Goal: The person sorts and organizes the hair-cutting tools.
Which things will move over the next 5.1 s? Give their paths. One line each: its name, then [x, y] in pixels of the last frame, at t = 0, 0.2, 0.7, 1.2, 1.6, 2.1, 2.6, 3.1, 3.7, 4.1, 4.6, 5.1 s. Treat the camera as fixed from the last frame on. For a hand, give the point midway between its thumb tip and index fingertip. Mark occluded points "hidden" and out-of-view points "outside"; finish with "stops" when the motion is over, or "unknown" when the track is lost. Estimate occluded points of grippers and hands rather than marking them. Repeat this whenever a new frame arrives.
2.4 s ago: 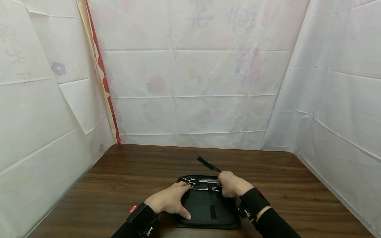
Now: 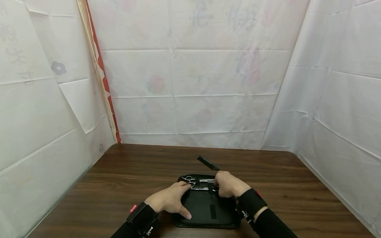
right hand: [213, 191] [213, 192] [213, 192] [213, 192] [211, 193] [211, 192] [210, 192] [212, 193] [210, 189] [210, 189] [210, 181] [214, 169]

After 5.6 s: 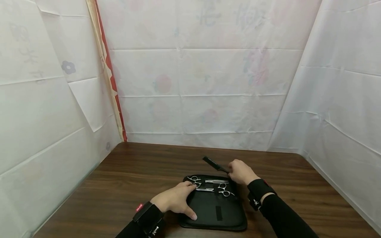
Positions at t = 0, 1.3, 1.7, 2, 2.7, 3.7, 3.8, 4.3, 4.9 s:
black tail comb: [218, 167] [220, 170] [221, 169] [218, 169] [209, 170] [210, 171] [208, 172] [206, 176] [205, 184]
left hand: [192, 202] [192, 203] [192, 203] [192, 202] [191, 202] [184, 187] [183, 184] [186, 175] [192, 183]
right hand: [224, 173] [231, 177] [231, 177] [230, 179] [223, 182] [226, 184] [226, 184] [225, 187] [220, 189]

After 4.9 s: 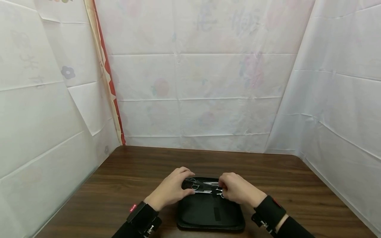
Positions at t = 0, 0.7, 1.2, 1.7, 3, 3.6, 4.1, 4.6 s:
black tail comb: [202, 186] [203, 190] [203, 192] [204, 192] [202, 194] [200, 196] [199, 197] [195, 201]
left hand: [190, 185] [189, 194] [188, 196] [189, 195] [183, 191] [181, 193] [180, 196] [174, 198]
right hand: [217, 190] [216, 193] [215, 195] [213, 195] [213, 199] [214, 203] stops

